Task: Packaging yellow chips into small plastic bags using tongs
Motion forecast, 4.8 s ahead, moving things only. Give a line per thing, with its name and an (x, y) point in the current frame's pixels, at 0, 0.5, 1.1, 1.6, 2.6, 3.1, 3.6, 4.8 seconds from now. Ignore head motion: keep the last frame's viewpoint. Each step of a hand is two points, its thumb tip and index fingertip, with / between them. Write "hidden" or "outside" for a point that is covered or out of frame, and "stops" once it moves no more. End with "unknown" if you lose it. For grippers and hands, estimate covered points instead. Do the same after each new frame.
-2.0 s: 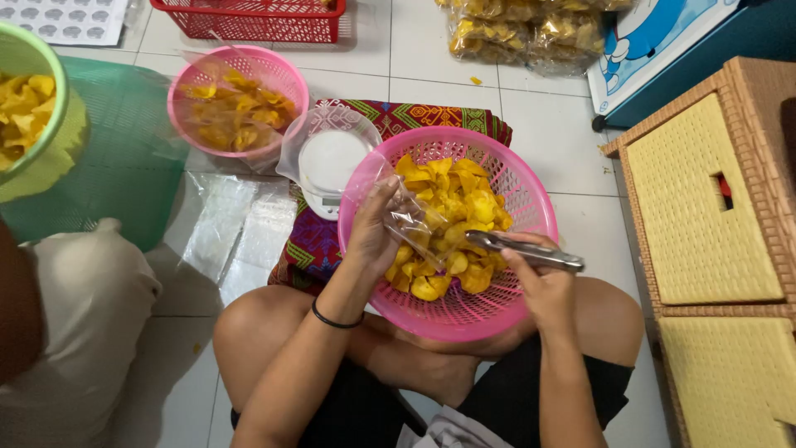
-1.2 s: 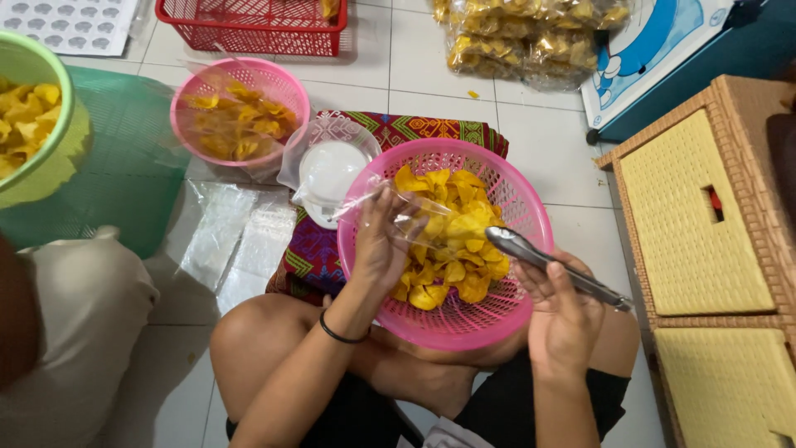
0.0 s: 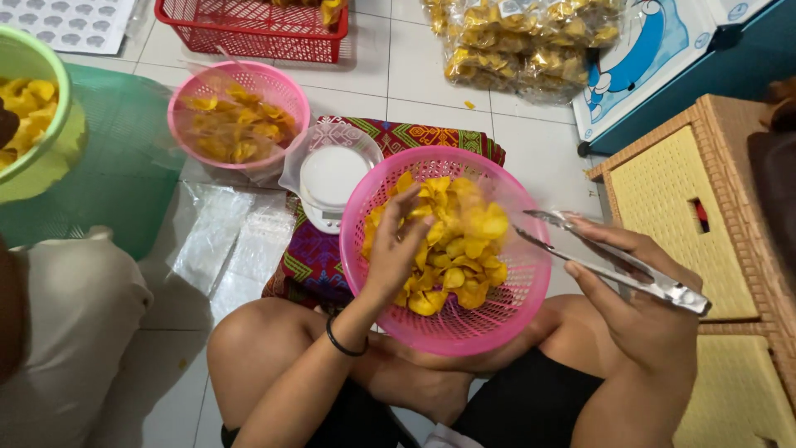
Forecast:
metal tongs: (614, 261) (548, 258) (557, 255) (587, 253) (655, 250) (568, 257) (662, 223) (627, 258)
small clear plastic bag of chips: (470, 214) (464, 242) (468, 242) (471, 239) (491, 232) (458, 238) (419, 190) (450, 195)
left hand: (432, 218)/(422, 186) (463, 256)/(449, 237) (453, 246)/(442, 236) (441, 252)/(430, 189) (428, 222)/(430, 230) (464, 261)/(451, 215) (418, 221)/(405, 215) (421, 225)/(401, 194)
right hand: (569, 265)/(583, 228) (510, 266)/(512, 238) (513, 260)/(517, 235) (540, 260)/(549, 229) (613, 252)/(631, 227) (521, 264)/(529, 236) (653, 232)/(674, 206) (618, 254)/(622, 248)

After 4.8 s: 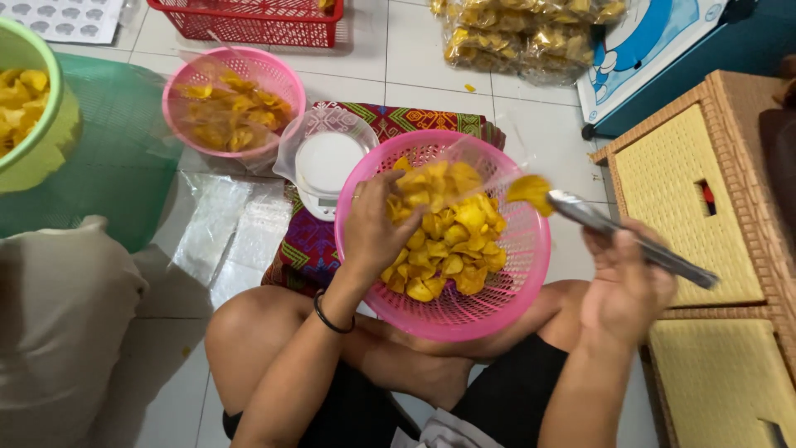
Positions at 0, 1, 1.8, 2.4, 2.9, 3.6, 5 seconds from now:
metal tongs: (632, 239) (581, 230) (648, 202) (645, 192) (633, 201) (640, 218) (672, 206)
small clear plastic bag of chips: (450, 177) (458, 216) (473, 208) (495, 196) (481, 198) (443, 178) (456, 199)
left hand: (422, 208)/(400, 176) (442, 222)/(420, 182) (424, 201)/(415, 167) (435, 209)/(441, 206) (431, 219)/(420, 176) (429, 224)/(415, 208) (434, 233)/(418, 207)
right hand: (623, 235)/(627, 229) (549, 224)/(561, 210) (598, 196)/(629, 176) (621, 189)/(655, 170) (579, 192)/(612, 173) (624, 228)/(652, 196) (681, 208)/(679, 192)

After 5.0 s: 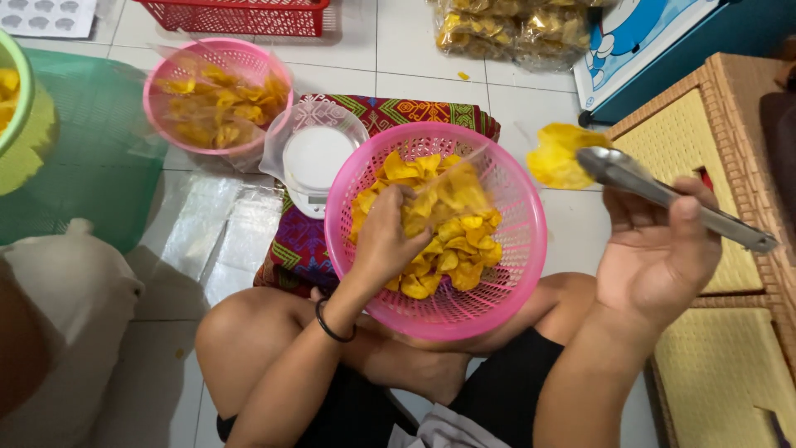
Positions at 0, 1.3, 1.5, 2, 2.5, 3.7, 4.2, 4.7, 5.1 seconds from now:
metal tongs: (674, 199) (516, 239) (525, 240) (612, 219) (620, 206) (482, 238) (471, 225) (467, 239) (475, 233)
small clear plastic bag of chips: (450, 193) (429, 168) (434, 169) (452, 193) (460, 199) (421, 159) (428, 171) (432, 172) (437, 173)
left hand: (429, 228)/(412, 202) (427, 218)/(403, 185) (428, 219)/(405, 188) (434, 232)/(420, 199) (438, 238)/(425, 200) (417, 211)/(392, 172) (415, 217)/(403, 177) (418, 219)/(408, 178) (425, 218)/(410, 180)
right hand: (684, 201)/(681, 185) (494, 257)/(514, 217) (495, 251)/(509, 225) (611, 231)/(621, 204) (625, 227)/(628, 188) (464, 249)/(465, 218) (458, 243)/(463, 213) (452, 252)/(462, 213) (449, 255)/(461, 224)

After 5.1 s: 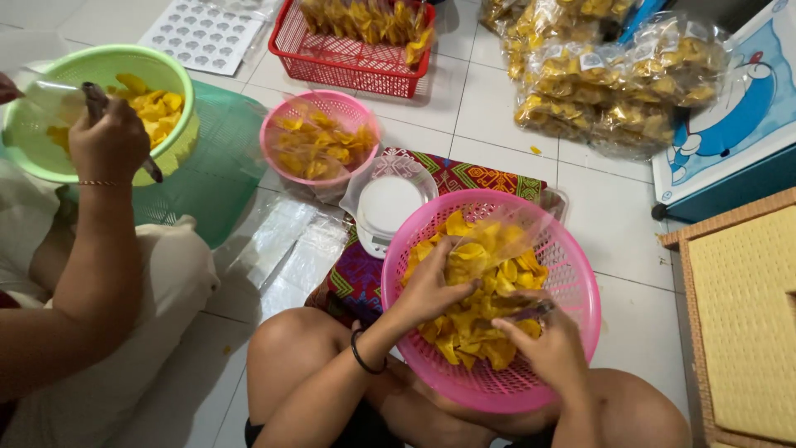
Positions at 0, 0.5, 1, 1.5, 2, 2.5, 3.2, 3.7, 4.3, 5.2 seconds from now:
metal tongs: (525, 309) (498, 320) (549, 317) (586, 315) (526, 318) (550, 307) (510, 313) (518, 317) (505, 319) (500, 315)
right hand: (495, 324)/(512, 296) (474, 335)/(489, 310) (522, 316)/(528, 309) (555, 313)/(570, 299) (497, 323)/(518, 282) (511, 309)/(522, 290) (489, 330)/(503, 297) (496, 329)/(509, 296) (490, 335)/(495, 297) (482, 329)/(492, 300)

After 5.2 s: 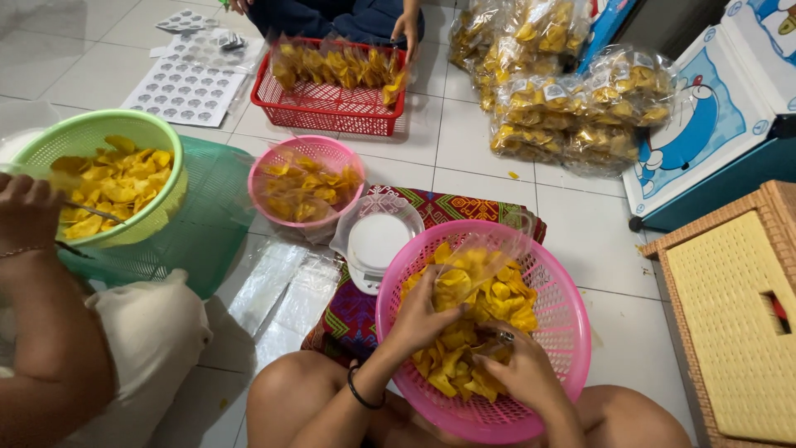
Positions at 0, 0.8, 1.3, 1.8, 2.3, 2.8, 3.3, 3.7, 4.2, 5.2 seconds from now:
metal tongs: (493, 340) (490, 340) (498, 336) (578, 332) (675, 328) (645, 323) (665, 336) (608, 369) (558, 395) (551, 395)
small clear plastic bag of chips: (473, 266) (474, 269) (473, 267) (475, 263) (481, 274) (490, 281) (475, 271) (433, 241) (317, 205) (351, 196)
left hand: (462, 307)/(451, 271) (463, 307)/(454, 271) (461, 307)/(450, 271) (460, 305)/(448, 270) (460, 310)/(452, 273) (457, 312)/(453, 271) (458, 309)/(440, 274) (453, 291)/(421, 248) (366, 233)/(315, 214) (386, 221)/(333, 203)
right hand: (476, 356)/(483, 325) (475, 357)/(481, 326) (481, 352)/(483, 342) (548, 333)/(554, 319) (655, 318)/(660, 304) (625, 316)/(635, 296) (641, 329)/(661, 310) (581, 363)/(602, 347) (528, 392)/(538, 375) (521, 394)/(533, 372)

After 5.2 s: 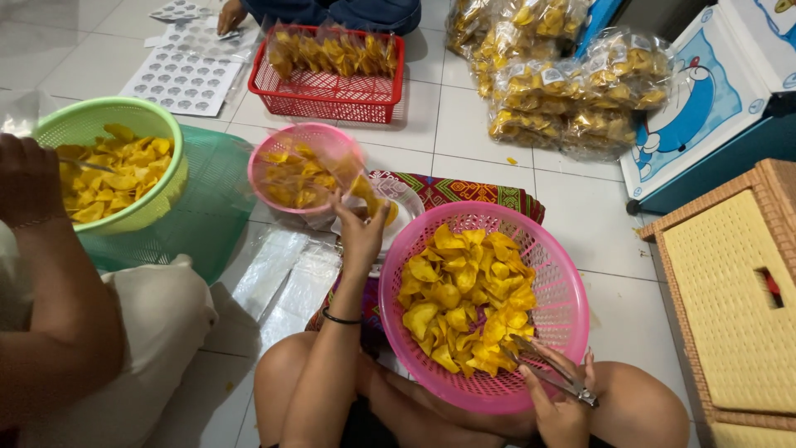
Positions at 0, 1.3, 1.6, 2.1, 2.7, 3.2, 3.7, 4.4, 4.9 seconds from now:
metal tongs: (551, 370) (566, 303) (567, 302) (565, 299) (559, 306) (555, 306) (567, 308) (506, 306) (523, 299)
small clear plastic bag of chips: (351, 180) (367, 186) (367, 186) (367, 186) (358, 195) (354, 193) (361, 180) (453, 257) (451, 257)
left hand: (387, 204)/(333, 187) (379, 254)/(350, 246) (371, 264)/(355, 255) (373, 261)/(359, 250) (332, 212)/(327, 217) (372, 179)/(321, 167) (372, 172)/(348, 165) (473, 295)/(456, 264) (464, 287)/(442, 255)
right hand: (521, 370)/(533, 348) (537, 308)/(557, 284) (536, 307)/(555, 284) (544, 305)/(554, 286) (534, 313)/(550, 289) (533, 312)/(547, 288) (535, 310)/(558, 287) (482, 322)/(491, 288) (495, 306)/(500, 287)

